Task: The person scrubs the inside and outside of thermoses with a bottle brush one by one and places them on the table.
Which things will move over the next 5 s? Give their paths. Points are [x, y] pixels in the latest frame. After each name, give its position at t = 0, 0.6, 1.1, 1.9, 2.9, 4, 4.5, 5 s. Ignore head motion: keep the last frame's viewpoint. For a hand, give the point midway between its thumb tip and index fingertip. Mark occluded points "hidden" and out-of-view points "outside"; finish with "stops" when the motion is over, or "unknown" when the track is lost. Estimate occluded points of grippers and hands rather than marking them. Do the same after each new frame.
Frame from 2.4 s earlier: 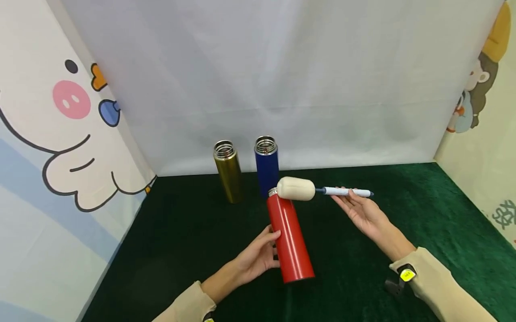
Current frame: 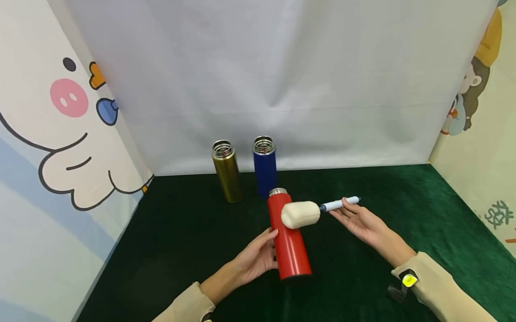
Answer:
red thermos: [289, 235] [279, 229] [289, 233] [275, 225] [281, 229] [287, 232] [289, 229] [289, 234]
sponge bottle brush with light blue handle: [323, 208] [328, 230] [324, 213] [331, 224] [324, 215] [319, 200] [335, 231] [320, 192]
left hand: [276, 221] [270, 217] [276, 220] [268, 214] [271, 216] [277, 221] [279, 222] [280, 227]

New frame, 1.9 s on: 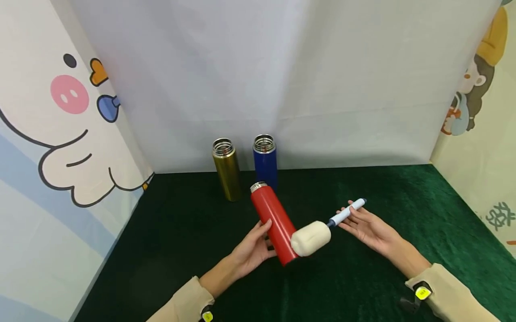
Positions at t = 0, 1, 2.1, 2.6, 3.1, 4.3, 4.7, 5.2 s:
red thermos: [275, 224] [281, 227] [286, 231] [289, 228] [289, 233] [289, 230] [278, 227] [288, 234]
sponge bottle brush with light blue handle: [331, 224] [324, 214] [320, 199] [335, 231] [321, 191] [315, 192] [336, 229] [314, 190]
left hand: [268, 213] [271, 215] [276, 220] [279, 221] [280, 226] [275, 219] [270, 214] [276, 220]
right hand: [341, 200] [335, 197] [333, 188] [337, 200] [333, 186] [329, 185] [336, 199] [324, 183]

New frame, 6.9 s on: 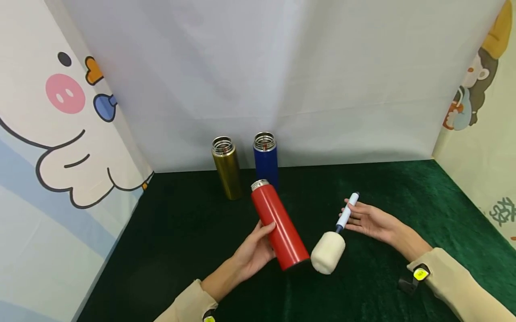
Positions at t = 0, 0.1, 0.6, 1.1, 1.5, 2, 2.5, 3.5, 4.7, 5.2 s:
red thermos: [279, 224] [281, 226] [287, 236] [278, 225] [278, 222] [271, 224] [276, 218] [305, 169] [309, 165] [309, 165]
sponge bottle brush with light blue handle: [339, 229] [337, 225] [321, 185] [342, 222] [327, 234] [341, 222] [331, 231] [374, 220] [367, 212] [369, 216]
left hand: [270, 213] [271, 214] [278, 224] [269, 213] [266, 209] [263, 212] [266, 208] [295, 171] [260, 182] [261, 168]
right hand: [338, 199] [337, 196] [332, 180] [344, 198] [338, 195] [347, 192] [338, 197] [386, 204] stops

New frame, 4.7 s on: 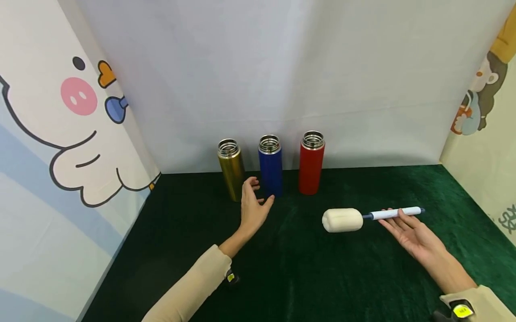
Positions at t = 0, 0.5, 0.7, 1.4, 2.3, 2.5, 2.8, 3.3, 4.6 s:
blue thermos: [271, 166] [270, 166] [270, 169] [288, 218] [292, 223] stops
sponge bottle brush with light blue handle: [373, 216] [374, 220] [375, 221] [373, 181] [320, 148] [306, 152] [302, 163] [295, 179] [338, 196]
left hand: [264, 184] [266, 170] [267, 173] [283, 217] [288, 221] [288, 221] [288, 221] [288, 220] [279, 223]
right hand: [389, 207] [392, 207] [394, 207] [395, 170] [333, 98] [306, 109] [297, 126] [287, 153] [364, 168]

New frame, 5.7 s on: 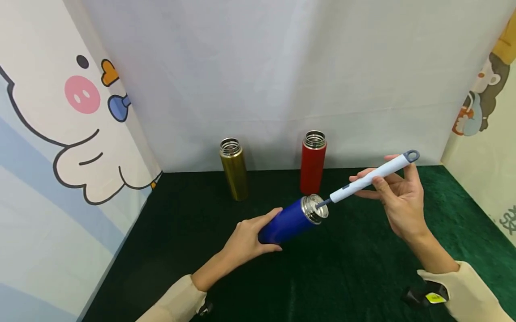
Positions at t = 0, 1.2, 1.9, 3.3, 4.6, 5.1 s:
sponge bottle brush with light blue handle: [339, 195] [338, 204] [323, 207] [322, 201] [366, 175] [420, 155]
right hand: [369, 164] [358, 179] [340, 188] [339, 178] [401, 138] [450, 125]

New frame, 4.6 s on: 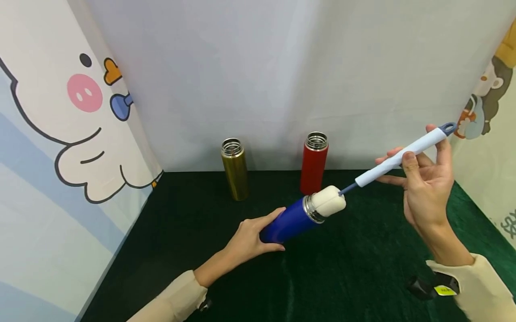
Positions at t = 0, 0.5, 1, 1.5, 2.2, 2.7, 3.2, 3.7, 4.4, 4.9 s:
sponge bottle brush with light blue handle: [368, 177] [423, 157] [390, 179] [375, 172] [394, 172] [382, 179] [378, 162] [395, 180] [373, 176] [341, 190]
left hand: [280, 224] [275, 222] [278, 221] [279, 222] [279, 223] [279, 221] [280, 222] [279, 220] [288, 220] [287, 216]
right hand: [404, 140] [453, 128] [418, 145] [412, 143] [430, 142] [419, 147] [419, 144] [430, 151] [404, 162] [365, 181]

